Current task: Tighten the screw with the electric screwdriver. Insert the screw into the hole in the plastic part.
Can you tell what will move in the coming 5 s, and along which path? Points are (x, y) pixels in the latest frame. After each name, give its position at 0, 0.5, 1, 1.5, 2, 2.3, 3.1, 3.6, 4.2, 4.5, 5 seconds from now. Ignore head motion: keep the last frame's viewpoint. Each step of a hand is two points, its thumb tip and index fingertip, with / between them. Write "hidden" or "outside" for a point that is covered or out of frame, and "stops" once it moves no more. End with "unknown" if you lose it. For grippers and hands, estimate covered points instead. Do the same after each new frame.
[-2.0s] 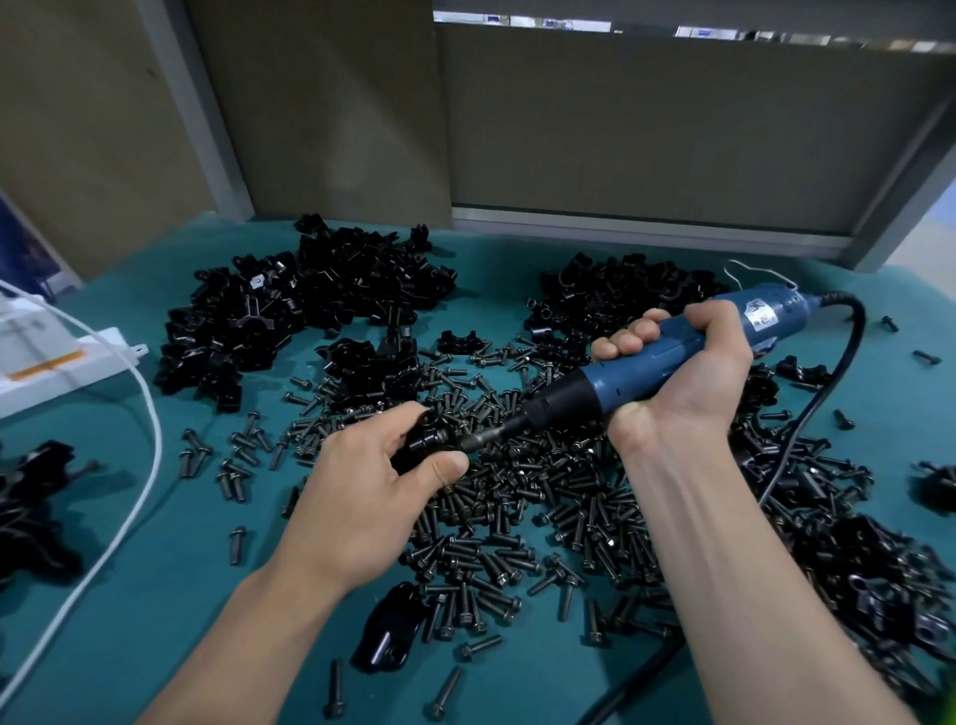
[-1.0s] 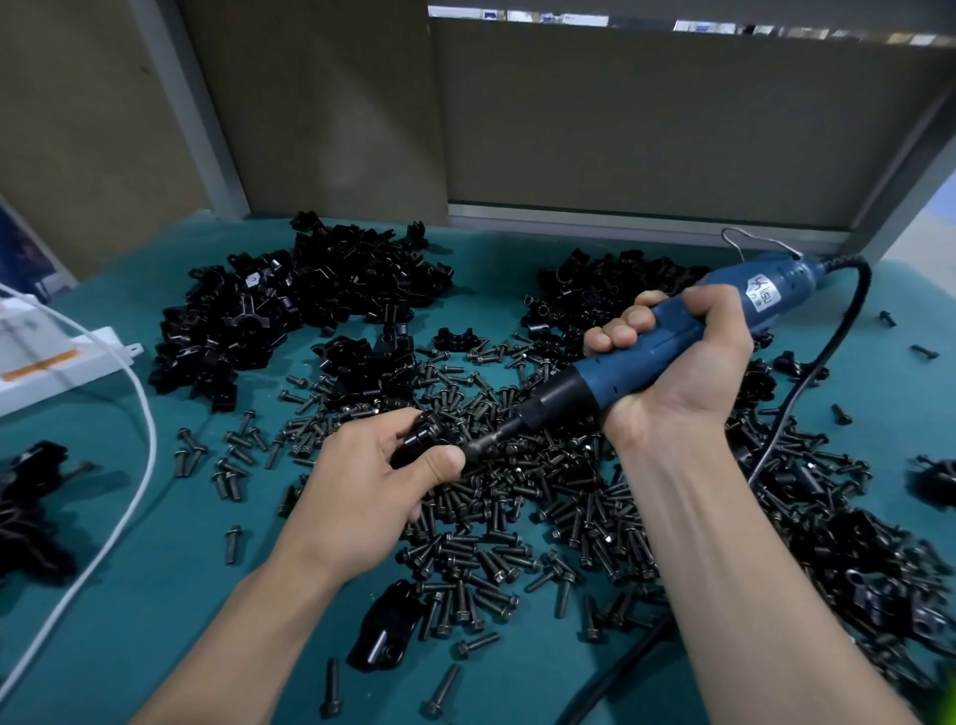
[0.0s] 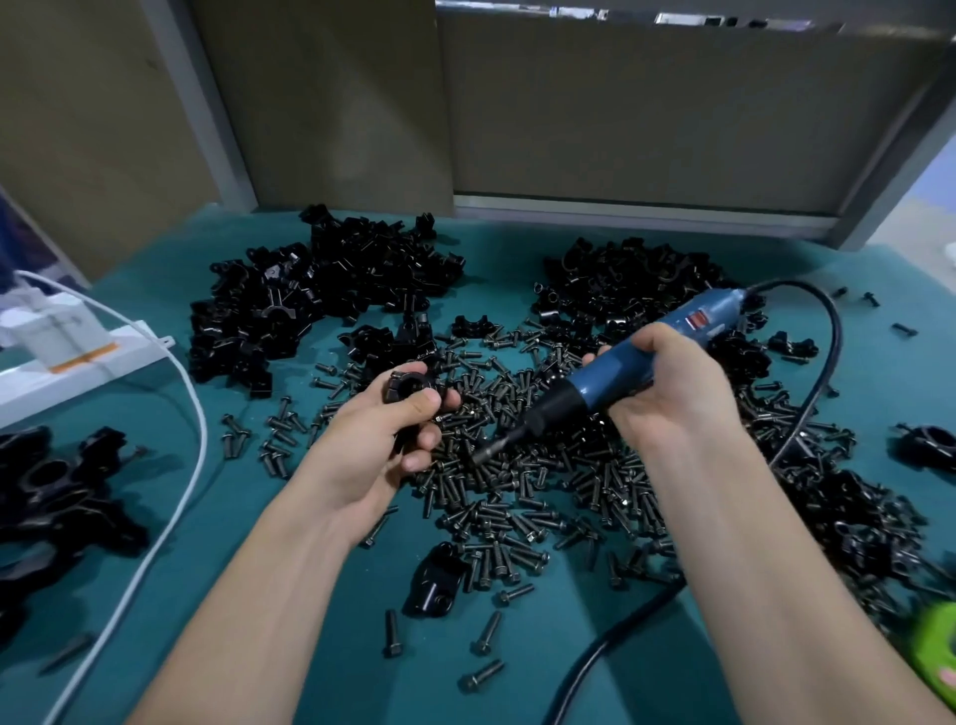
blue electric screwdriver: (620, 371) (588, 402) (596, 404) stops
assembled black plastic clamp: (406, 401) (390, 389) (317, 363) outside hidden hidden hidden hidden hidden hidden hidden
black plastic clamp body: hidden hidden hidden hidden hidden hidden (390, 333) (445, 404) (477, 376) (478, 381) (442, 408)
left hand: (434, 401)/(435, 373) (421, 401)/(420, 378) (345, 331)/(363, 331) outside (135, 497)/(65, 419) (287, 395)/(258, 323) (317, 390)/(297, 347) (443, 366)/(457, 343) (463, 394)/(471, 353) (477, 448)/(505, 366) (446, 405)/(482, 403)
right hand: (617, 340)/(634, 334) (590, 351)/(615, 421) (349, 414)/(321, 412) outside (213, 367)/(178, 341) (273, 345)/(258, 303) (414, 300)/(379, 278) (486, 381)/(455, 373) (481, 376)/(460, 395) (485, 382)/(499, 386) (598, 332)/(578, 333)

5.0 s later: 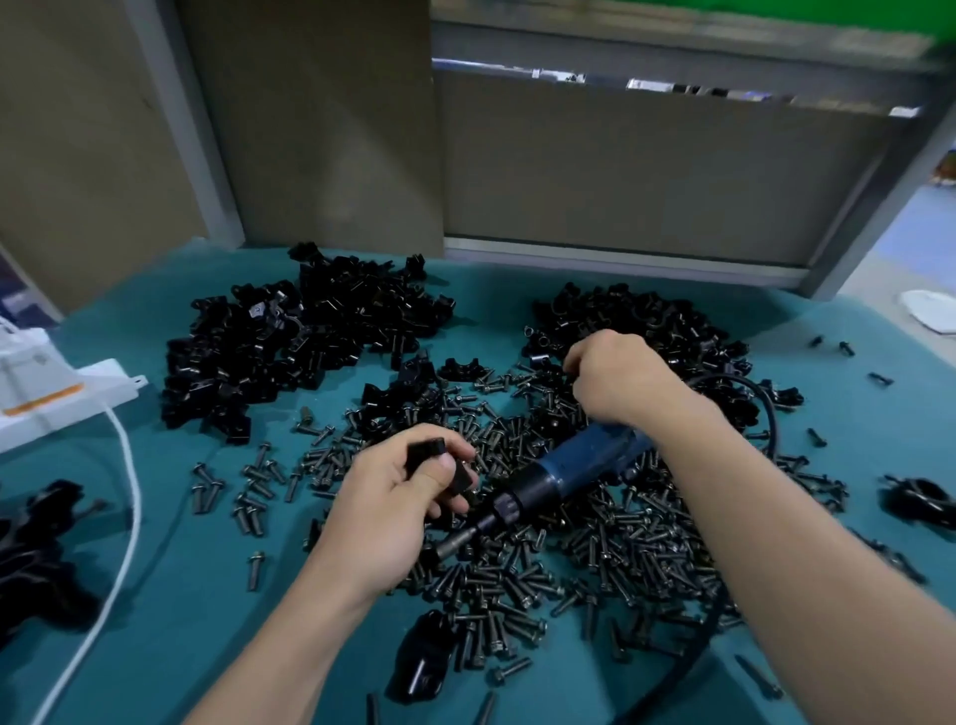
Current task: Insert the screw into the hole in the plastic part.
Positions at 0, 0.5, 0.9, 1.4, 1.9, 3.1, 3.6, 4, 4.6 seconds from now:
black plastic clamp body: (435, 460) (413, 443) (445, 454) (459, 469) (456, 478) (479, 467) (447, 461) (450, 468) (462, 487)
black plastic clamp cap: hidden hidden (507, 406) (497, 452) (524, 462) (500, 464) (463, 464) (466, 471) (478, 491)
dark metal screw: hidden hidden hidden hidden hidden hidden hidden (500, 658) (539, 517)
left hand: (438, 457)/(478, 456) (423, 441)/(437, 433) (464, 461)/(462, 458) (481, 476)/(491, 457) (478, 483)/(494, 470) (481, 474)/(491, 442) (452, 442)/(461, 424) (453, 446)/(460, 438) (475, 465)/(473, 442)
right hand: (591, 380)/(570, 380) (592, 365)/(571, 356) (506, 412)/(504, 403) (501, 466)/(491, 418) (517, 478)/(500, 419) (470, 491)/(485, 395) (527, 466)/(534, 438) (496, 651)/(490, 623) (558, 506)/(544, 519)

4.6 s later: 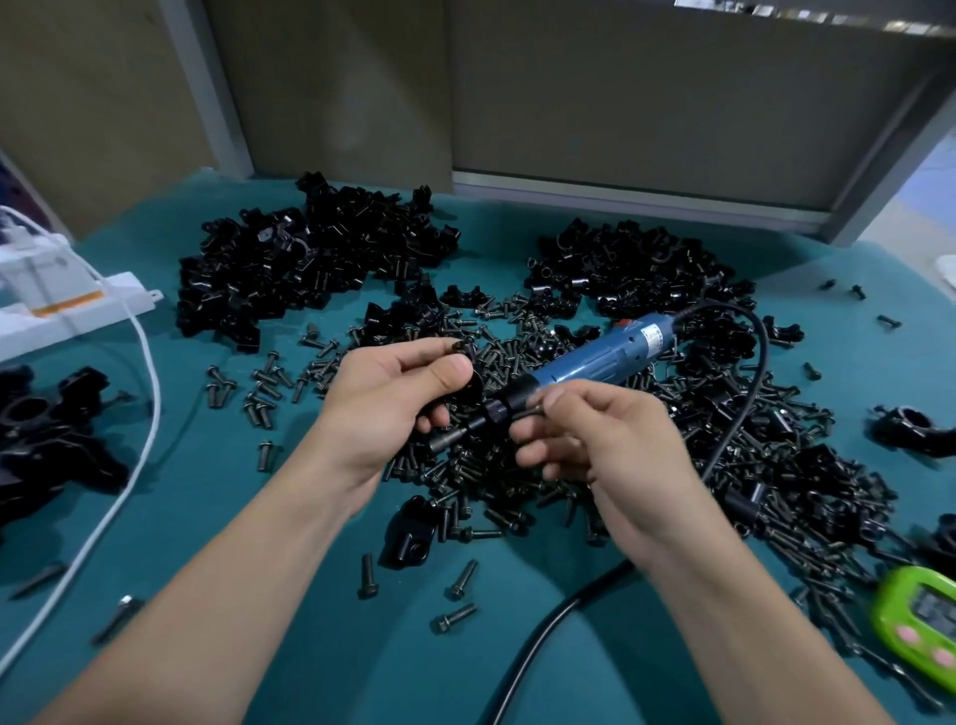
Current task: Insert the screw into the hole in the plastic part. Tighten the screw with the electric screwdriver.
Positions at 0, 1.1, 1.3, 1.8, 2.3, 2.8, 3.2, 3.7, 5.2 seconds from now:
blue electric screwdriver: (571, 374) (571, 374) (571, 374) (571, 374) (571, 374) (571, 374) (571, 374) (571, 374) (648, 310)
black plastic clamp body: (454, 384) (464, 378) (471, 386) (463, 387) (463, 389) (460, 385) (466, 388) (428, 367) (449, 378)
black plastic clamp cap: (469, 389) (488, 372) (494, 382) (483, 382) (484, 383) (481, 378) (488, 381) (449, 359) (467, 375)
dark metal screw: (526, 414) (502, 381) (506, 364) (500, 372) (494, 380) (488, 387) (496, 387) (461, 370) (483, 392)
left hand: (466, 364)/(466, 345) (499, 385)/(501, 352) (503, 402)/(507, 344) (492, 404)/(505, 360) (490, 407)/(501, 356) (493, 402)/(503, 355) (495, 406)/(504, 357) (463, 378)/(461, 336) (469, 377)/(472, 355)
right hand: (544, 405)/(529, 415) (498, 369)/(505, 372) (504, 364)/(509, 380) (500, 362)/(512, 415) (505, 363)/(520, 421) (505, 380)/(507, 403) (509, 366)/(514, 415) (597, 351)/(585, 415) (633, 258)/(638, 270)

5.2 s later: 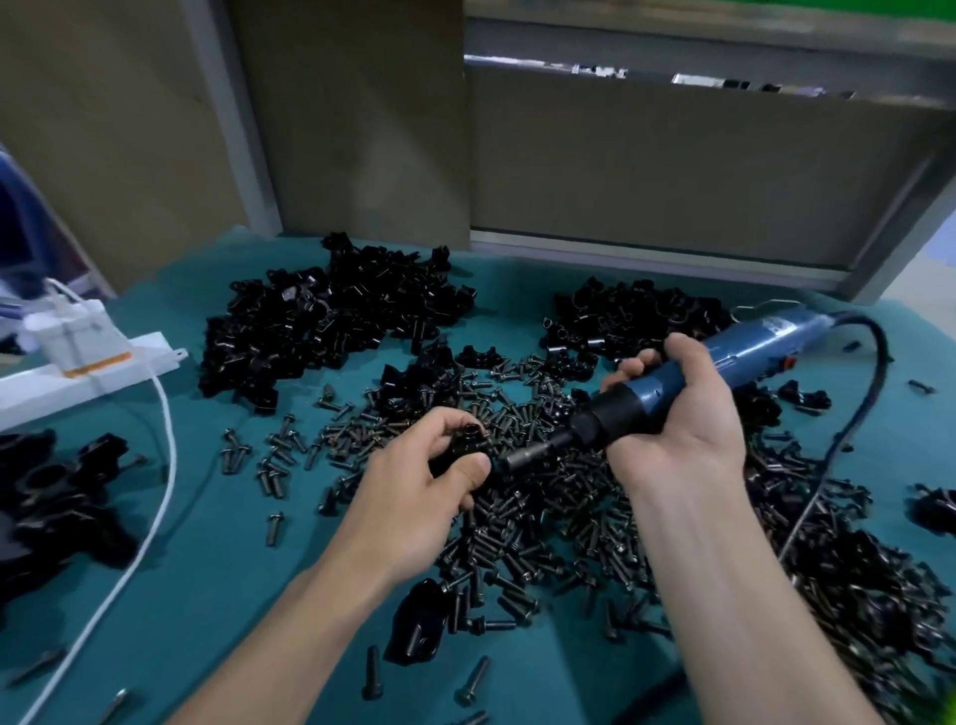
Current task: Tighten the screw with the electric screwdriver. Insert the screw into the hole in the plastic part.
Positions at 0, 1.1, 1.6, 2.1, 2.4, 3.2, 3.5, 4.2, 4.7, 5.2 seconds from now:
blue electric screwdriver: (665, 389) (659, 390) (654, 383) (650, 378) (646, 380) (647, 362) (666, 356) (629, 389) (589, 411) (589, 411)
black plastic clamp body: (462, 450) (464, 447) (456, 454) (458, 460) (456, 464) (463, 481) (479, 485) (428, 449) (419, 432) (440, 444)
black plastic clamp cap: (480, 447) (482, 441) (471, 447) (472, 455) (470, 459) (473, 477) (489, 478) (451, 452) (438, 433) (457, 442)
dark metal screw: (496, 465) (491, 444) hidden hidden hidden hidden hidden hidden hidden hidden
left hand: (482, 449)/(485, 427) (486, 460)/(492, 432) (477, 463)/(484, 440) (501, 469)/(483, 439) (490, 479)/(479, 454) (505, 501)/(502, 483) (519, 511)/(517, 502) (455, 445)/(455, 418) (448, 430)/(454, 424) (470, 453)/(466, 439)
right hand: (648, 333)/(652, 343) (635, 343)/(646, 351) (616, 339)/(632, 346) (611, 335)/(632, 336) (605, 338)/(629, 338) (602, 332)/(625, 309) (634, 320)/(638, 290) (599, 374)/(640, 384) (619, 432)/(613, 444) (559, 572)/(555, 575)

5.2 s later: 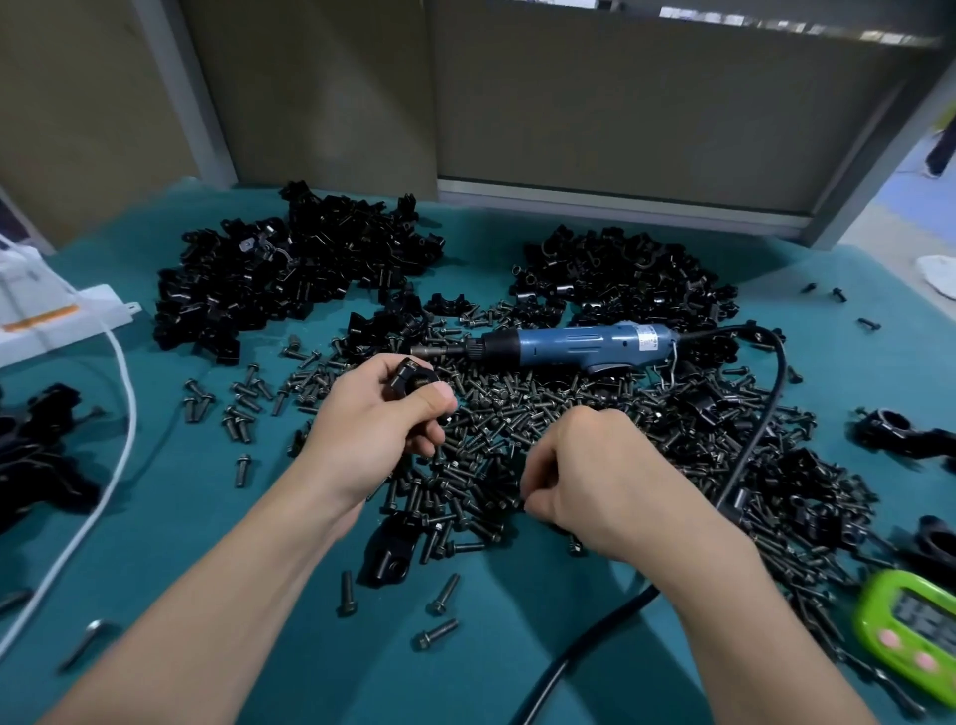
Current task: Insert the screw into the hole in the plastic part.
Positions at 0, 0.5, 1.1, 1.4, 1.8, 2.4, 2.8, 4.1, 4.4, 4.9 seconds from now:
black plastic clamp body: (411, 386) (449, 406) (459, 385) (461, 394) (468, 399) (467, 412) (462, 418) (458, 406) stops
black plastic clamp cap: (427, 383) (465, 403) (478, 383) (480, 391) (484, 393) (483, 409) (481, 416) (480, 405) stops
dark metal screw: hidden (512, 412) (507, 390) (505, 399) (498, 399) (501, 416) (498, 413) (496, 412) stops
left hand: (441, 393)/(436, 380) (482, 434)/(476, 387) (502, 420)/(494, 375) (514, 436)/(499, 384) (508, 443)/(502, 392) (499, 448)/(502, 409) (496, 457)/(500, 403) (500, 434)/(505, 393) (502, 437)/(506, 388) (501, 435)/(502, 381)
right hand: (530, 501)/(526, 503) (522, 411)/(518, 395) (512, 391)/(516, 391) (513, 395)/(521, 397) (507, 392)/(518, 420) (512, 423)/(505, 429) (506, 409)/(517, 451) (504, 409)/(502, 428) (504, 395)/(517, 454) (502, 393)/(518, 450)

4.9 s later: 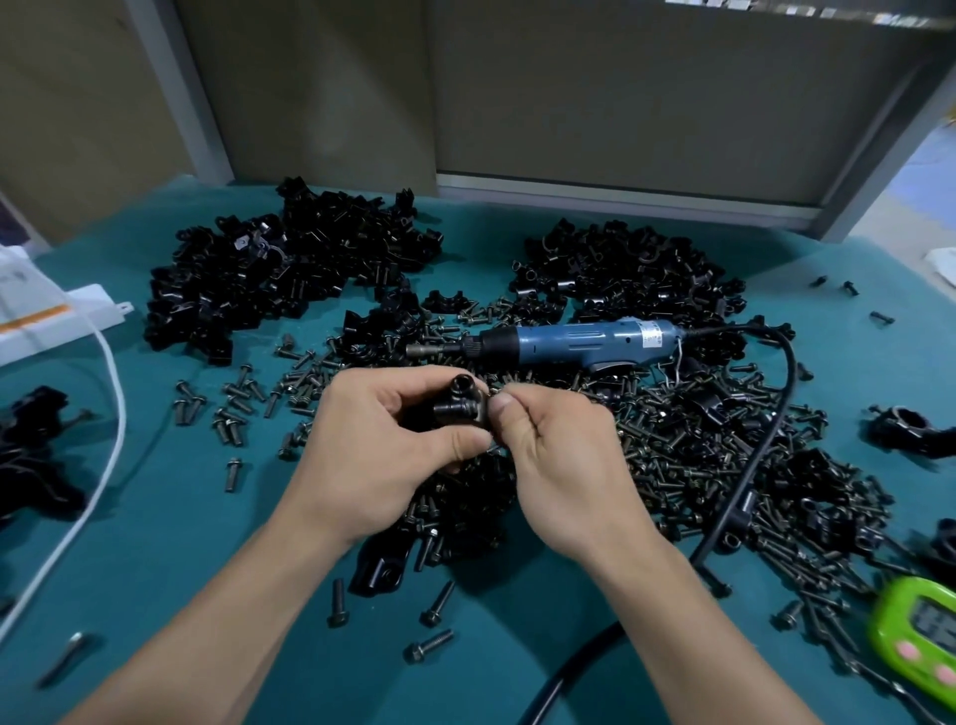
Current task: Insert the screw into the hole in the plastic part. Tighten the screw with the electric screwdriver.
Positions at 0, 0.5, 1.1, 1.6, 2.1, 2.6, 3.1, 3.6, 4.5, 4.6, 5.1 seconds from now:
blue electric screwdriver: (551, 344) (551, 344) (549, 338) (591, 356) (629, 337) (651, 330) (634, 334) (631, 333) (631, 334) (631, 332) (641, 320)
black plastic clamp body: (447, 410) (449, 407) (382, 356) (371, 363) (411, 384) (439, 393) (420, 409) (417, 407) (421, 405) (420, 405) (420, 440)
black plastic clamp cap: (471, 408) (470, 402) (401, 351) (390, 360) (430, 380) (457, 391) (438, 405) (435, 403) (439, 399) (437, 398) (442, 438)
dark metal screw: (485, 410) (487, 413) (419, 349) (411, 375) (451, 402) (471, 402) hidden hidden hidden hidden hidden
left hand: (496, 437)/(496, 381) (484, 432)/(481, 376) (413, 350)/(394, 342) (401, 358)/(385, 355) (441, 399)/(435, 403) (471, 414)/(451, 401) (447, 420)/(425, 390) (450, 423)/(448, 420) (462, 411)/(453, 391) (453, 409)/(456, 397) (450, 407)/(458, 437)
right hand: (498, 393)/(514, 452) (515, 388)/(495, 430) (551, 318)/(565, 351) (593, 325)/(612, 331) (628, 288)/(644, 296) (640, 287)/(661, 294) (617, 293)/(639, 302) (615, 295)/(638, 302) (610, 296)/(635, 302) (612, 293)/(636, 295) (632, 278)/(638, 261)

